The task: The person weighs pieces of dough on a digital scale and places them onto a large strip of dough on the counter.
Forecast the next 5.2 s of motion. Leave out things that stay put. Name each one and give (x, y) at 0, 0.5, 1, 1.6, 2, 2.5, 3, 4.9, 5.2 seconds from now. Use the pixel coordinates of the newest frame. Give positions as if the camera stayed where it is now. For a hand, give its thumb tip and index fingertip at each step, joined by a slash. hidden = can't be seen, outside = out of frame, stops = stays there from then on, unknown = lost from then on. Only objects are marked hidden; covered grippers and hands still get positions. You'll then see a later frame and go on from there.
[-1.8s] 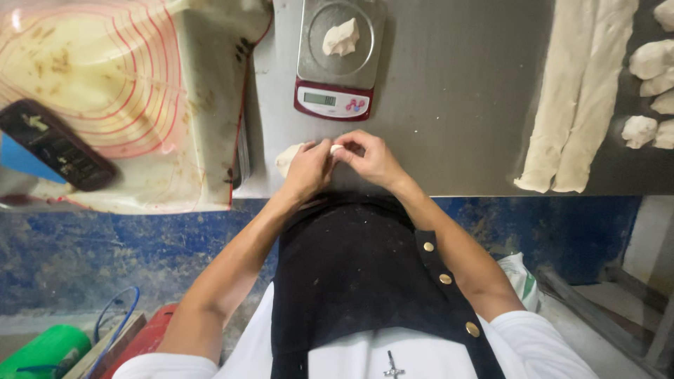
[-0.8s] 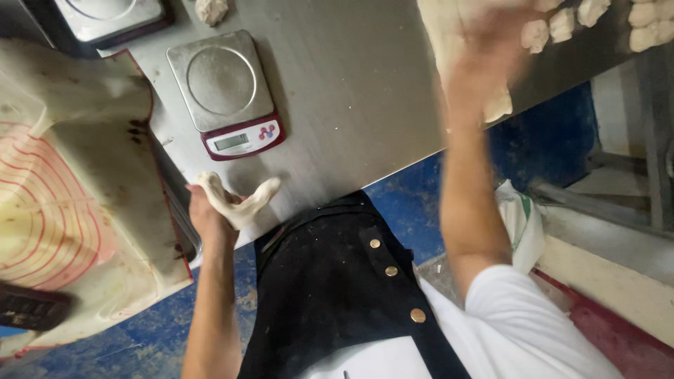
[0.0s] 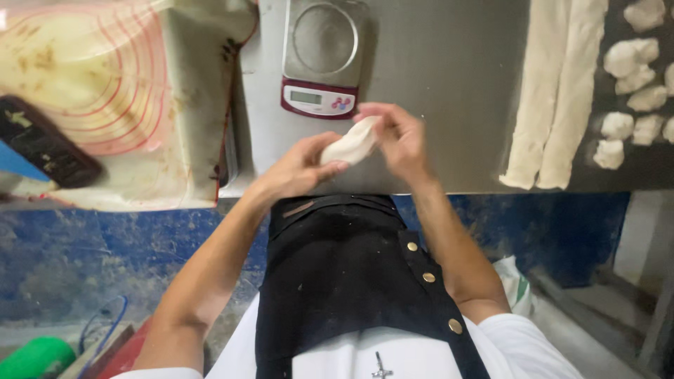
short dough strip remnant: (349, 145) (337, 148) (332, 154) (344, 142) (342, 136) (329, 137) (306, 162) (352, 147) (362, 150)
left hand: (347, 166)/(349, 146) (334, 149)/(333, 121) (329, 169)/(321, 147) (340, 151)/(339, 141) (343, 144)/(338, 130) (336, 151)/(323, 139) (320, 134)/(325, 153) (341, 153)/(349, 153) (354, 157)/(364, 149)
right hand: (370, 120)/(362, 115) (336, 122)/(333, 129) (332, 102)/(331, 60) (351, 142)/(351, 134) (345, 138)/(343, 130) (341, 68)/(343, 54) (319, 143)/(317, 129) unknown

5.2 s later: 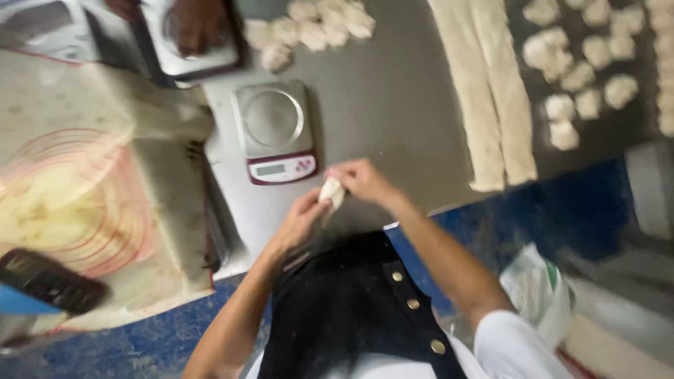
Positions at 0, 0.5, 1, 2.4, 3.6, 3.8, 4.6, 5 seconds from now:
short dough strip remnant: (332, 194) (325, 184) (315, 196) (297, 185) (290, 116) (287, 120) (276, 144) (291, 162)
left hand: (326, 202)/(334, 192) (325, 202)/(323, 187) (311, 191)/(305, 191) (300, 193)/(299, 192) (292, 125)/(291, 102) (303, 124)/(276, 91) (275, 127)/(287, 137) (275, 196)/(286, 190)
right hand: (338, 167)/(334, 166) (318, 174)/(325, 172) (305, 185)/(309, 194) (303, 179)/(304, 179) (293, 114)/(296, 112) (315, 98)/(306, 87) (293, 130)/(293, 128) (249, 137)/(245, 111)

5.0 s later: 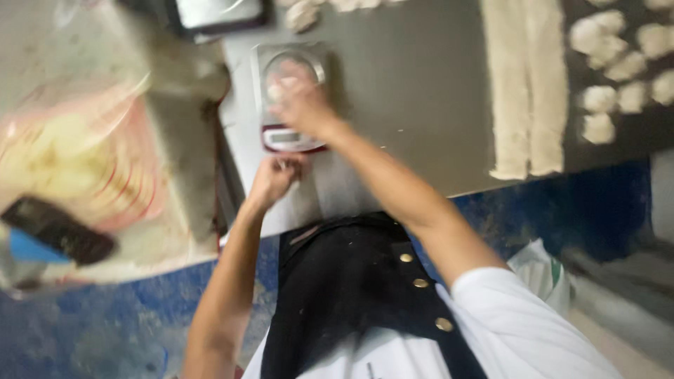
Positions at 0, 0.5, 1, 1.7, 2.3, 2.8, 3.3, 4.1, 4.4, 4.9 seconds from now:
short dough strip remnant: (318, 135) (330, 156) (340, 173) hidden hidden hidden hidden hidden hidden hidden
small dough lump: (284, 86) (363, 100) hidden hidden hidden hidden hidden hidden hidden hidden
long dough strip: (543, 74) (543, 74) (543, 74) (668, 6) outside outside outside (622, 44) outside (419, 156)
left hand: (296, 170)/(307, 165) (326, 183)/(315, 202) (341, 179)/(338, 170) (503, 99)/(488, 108) outside outside outside (543, 80)/(546, 63) (530, 117)/(532, 102) (310, 187)/(303, 183)
right hand: (275, 106)/(273, 78) (364, 72)/(359, 87) (643, 102)/(670, 115) (569, 147)/(601, 132) (538, 162)/(555, 141) (548, 159)/(559, 143) (559, 150)/(565, 136) (640, 131)/(627, 124) outside (464, 153)/(451, 139)

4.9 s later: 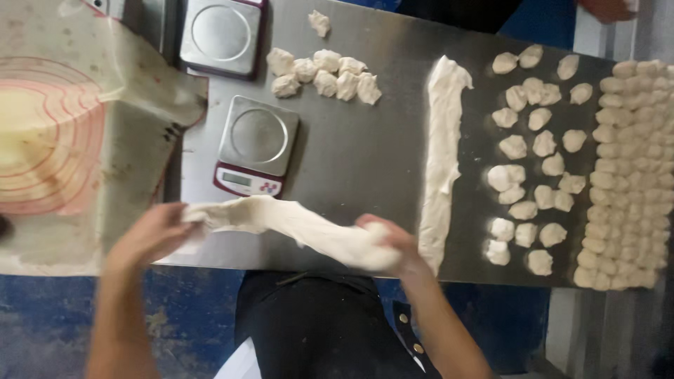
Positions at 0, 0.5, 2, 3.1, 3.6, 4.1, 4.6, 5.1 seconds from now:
long dough strip: (290, 219) (275, 208) (216, 208) (213, 214) (221, 214) (219, 213) (217, 207) (230, 216)
small dough lump: hidden hidden hidden (260, 278) (266, 125) (266, 125) (266, 125) (272, 131)
left hand: (202, 227)/(199, 221) (282, 164)/(274, 127) (286, 220)/(288, 199) (291, 210)/(291, 202) (272, 204)/(268, 191) (282, 217)/(282, 208) (289, 225)/(286, 216) (272, 146)/(261, 111)
right hand: (362, 229)/(357, 214) (348, 235)/(374, 213) (280, 200)/(290, 193) (265, 271)/(262, 256) (294, 199)/(293, 193) (283, 221)/(286, 210) (299, 216)/(298, 215) (291, 129)/(292, 122)

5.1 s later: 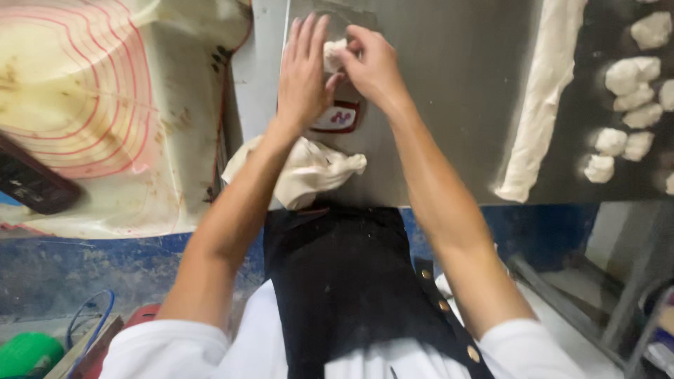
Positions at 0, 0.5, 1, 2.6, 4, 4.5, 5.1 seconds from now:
long dough strip: (300, 171) (300, 171) (300, 171) (291, 159) (281, 147) (275, 145) (275, 153)
small dough lump: (334, 55) (585, 108) stops
small dough lump: hidden hidden hidden hidden (345, 39) (645, 23) (645, 23)
left hand: (330, 73)/(318, 25) (346, 73)/(349, 18) (291, 41)/(297, 44) (339, 128)/(350, 135) (320, 138)/(319, 125) (342, 146)/(342, 135) (349, 159)/(345, 153)
right hand: (351, 46)/(352, 35) (378, 43)/(376, 24) (400, 69)/(390, 59) (366, 151)/(367, 125) (335, 83)/(332, 59) (345, 144)/(350, 133) (354, 150)/(355, 145)

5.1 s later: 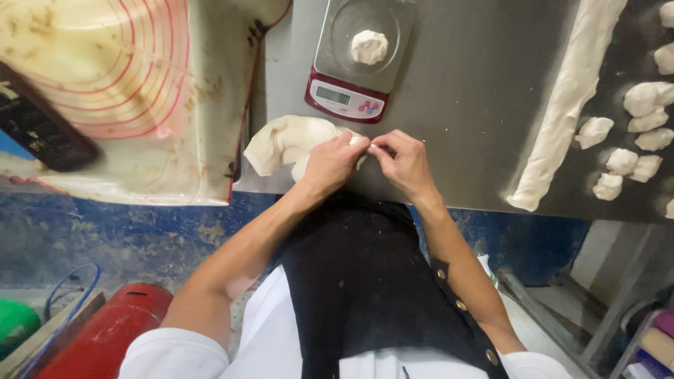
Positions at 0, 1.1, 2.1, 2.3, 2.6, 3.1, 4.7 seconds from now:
long dough strip: (295, 142) (315, 150) (331, 147) (343, 147) (310, 140) (296, 139) (293, 134)
small dough lump: hidden hidden hidden hidden hidden (388, 122) (361, 34)
left hand: (364, 156)/(361, 150) (339, 159)/(340, 131) (368, 175)/(373, 148) (380, 162)/(388, 143) (374, 156)/(374, 147) (370, 150)/(375, 110) (351, 139)/(353, 131)

